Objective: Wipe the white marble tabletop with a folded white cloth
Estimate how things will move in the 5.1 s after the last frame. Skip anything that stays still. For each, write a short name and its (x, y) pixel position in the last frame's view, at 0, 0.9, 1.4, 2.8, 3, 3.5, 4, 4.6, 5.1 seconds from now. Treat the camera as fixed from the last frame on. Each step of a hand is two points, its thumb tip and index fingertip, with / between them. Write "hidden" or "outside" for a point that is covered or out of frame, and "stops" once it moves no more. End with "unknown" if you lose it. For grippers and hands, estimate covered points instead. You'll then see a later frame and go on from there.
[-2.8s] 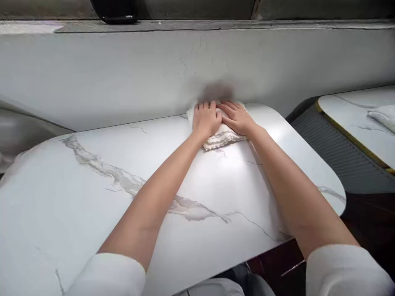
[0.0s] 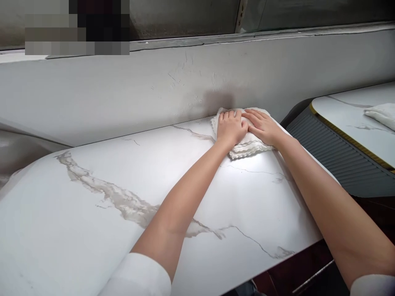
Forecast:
folded white cloth: (243, 133) (252, 135) (291, 183) (259, 133) (253, 127) (253, 127) (268, 162) (267, 206) (247, 184)
left hand: (242, 120)/(240, 117) (253, 125)/(247, 117) (298, 171)/(284, 153) (260, 121)/(256, 115) (252, 114)/(250, 109) (253, 116)/(251, 111) (271, 150)/(263, 139) (273, 196)/(260, 173) (247, 171)/(240, 156)
right hand: (245, 124)/(237, 115) (256, 129)/(248, 118) (301, 178)/(287, 155) (265, 123)/(254, 115) (258, 115)/(247, 108) (258, 119)/(250, 111) (275, 155)/(263, 139) (275, 201)/(262, 174) (250, 174)/(241, 156)

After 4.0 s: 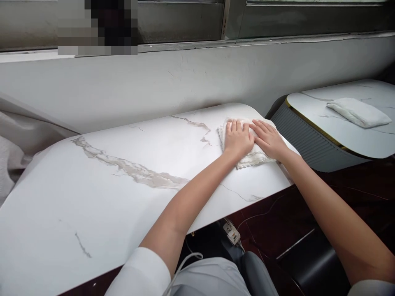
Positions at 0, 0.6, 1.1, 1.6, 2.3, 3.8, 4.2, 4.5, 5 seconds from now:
folded white cloth: (249, 143) (246, 172) (231, 159) (215, 131) (203, 123) (186, 208) (171, 177) (161, 149) (148, 135)
left hand: (250, 132)/(245, 125) (249, 163)/(241, 149) (230, 147)/(227, 137) (213, 120)/(213, 115) (199, 112)/(199, 110) (180, 198)/(180, 178) (162, 167)/(164, 154) (153, 139)/(157, 132) (139, 125)/(144, 120)
right hand: (253, 136)/(245, 125) (250, 166)/(242, 149) (233, 150)/(227, 138) (217, 123)/(213, 115) (203, 114)/(199, 108) (183, 204)/(180, 179) (167, 170)/(166, 153) (158, 143)/(158, 132) (145, 128)/(145, 120)

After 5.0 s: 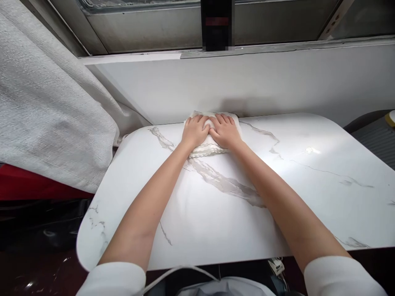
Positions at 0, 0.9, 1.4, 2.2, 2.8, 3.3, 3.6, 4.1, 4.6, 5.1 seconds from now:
folded white cloth: (210, 134) (200, 172) (189, 233) (166, 159) (155, 141) (147, 150) (139, 166) (134, 208) (131, 225) (146, 173)
left hand: (207, 124)/(209, 119) (195, 160)/(196, 149) (183, 221)/(185, 196) (158, 149)/(162, 142) (148, 133)/(153, 127) (137, 142)/(143, 135) (130, 158)/(136, 149) (119, 199)/(128, 182) (116, 218)/(125, 197) (139, 162)/(145, 153)
right hand: (211, 128)/(210, 119) (199, 166)/(198, 149) (187, 229)/(187, 197) (163, 153)/(162, 141) (154, 135)/(154, 127) (140, 146)/(143, 134) (133, 162)/(137, 149) (123, 206)/(128, 182) (120, 229)/(124, 198) (140, 168)/(146, 153)

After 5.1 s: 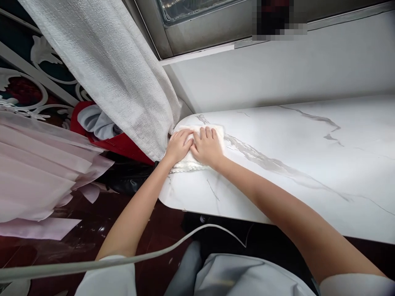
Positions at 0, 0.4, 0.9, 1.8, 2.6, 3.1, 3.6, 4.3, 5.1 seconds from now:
folded white cloth: (195, 149) (199, 133) (205, 123) (208, 138) (233, 192) (241, 156) (245, 125) (246, 119) (273, 174)
left hand: (191, 139)/(195, 133) (194, 125)/(197, 120) (200, 115)/(203, 111) (204, 130)/(206, 124) (228, 183)/(227, 167) (235, 144)/(236, 135) (241, 115)/(243, 111) (242, 109)/(245, 105) (269, 160)/(267, 147)
right hand: (193, 143)/(196, 133) (196, 128)/(198, 120) (203, 117)/(203, 111) (208, 133)/(208, 124) (234, 191)/(229, 169) (241, 149)/(237, 136) (245, 119)/(242, 111) (248, 113)/(245, 105) (273, 169)/(267, 150)

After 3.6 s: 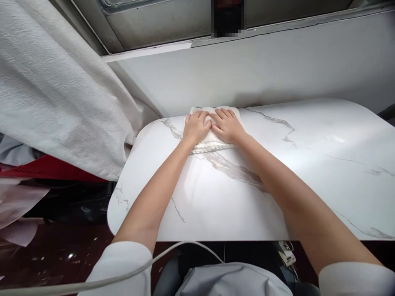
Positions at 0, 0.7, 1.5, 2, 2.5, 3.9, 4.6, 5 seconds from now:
folded white cloth: (214, 130) (215, 123) (239, 183) (257, 201) (261, 148) (260, 136) (297, 205) (304, 183)
left hand: (208, 121)/(210, 115) (209, 113)/(212, 109) (233, 170)/(233, 155) (255, 189)/(252, 167) (258, 134)/(258, 128) (257, 125)/(256, 119) (301, 193)/(289, 170) (305, 170)/(298, 152)
right hand: (212, 125)/(209, 116) (215, 117)/(212, 109) (238, 179)/(233, 158) (259, 200)/(249, 170) (260, 138)/(254, 129) (262, 128)/(255, 119) (304, 198)/(291, 172) (311, 173)/(298, 155)

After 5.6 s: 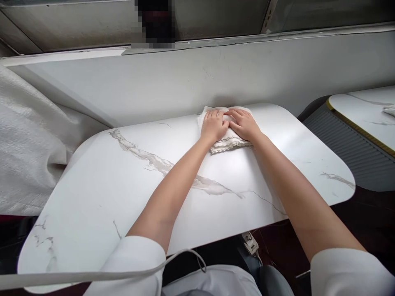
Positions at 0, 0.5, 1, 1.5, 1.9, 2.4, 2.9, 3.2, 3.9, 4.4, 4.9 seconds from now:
folded white cloth: (227, 129) (234, 122) (242, 133) (270, 177) (281, 182) (271, 145) (263, 121) (263, 118) (278, 141) (316, 180) (302, 156)
left hand: (224, 119)/(225, 116) (231, 112)/(231, 110) (241, 124)/(239, 117) (275, 166)/(264, 149) (288, 173)/(275, 154) (273, 135)/(269, 127) (263, 111)/(263, 107) (263, 107)/(264, 105) (280, 132)/(275, 122) (325, 172)/(310, 154) (306, 144)/(299, 134)
right hand: (229, 120)/(224, 115) (234, 113)/(229, 107) (244, 125)/(239, 118) (277, 168)/(265, 151) (289, 174)/(276, 156) (277, 136)/(268, 128) (266, 110)/(259, 106) (264, 107)/(259, 103) (284, 133)/(275, 122) (326, 173)/(312, 154) (308, 145)/(298, 134)

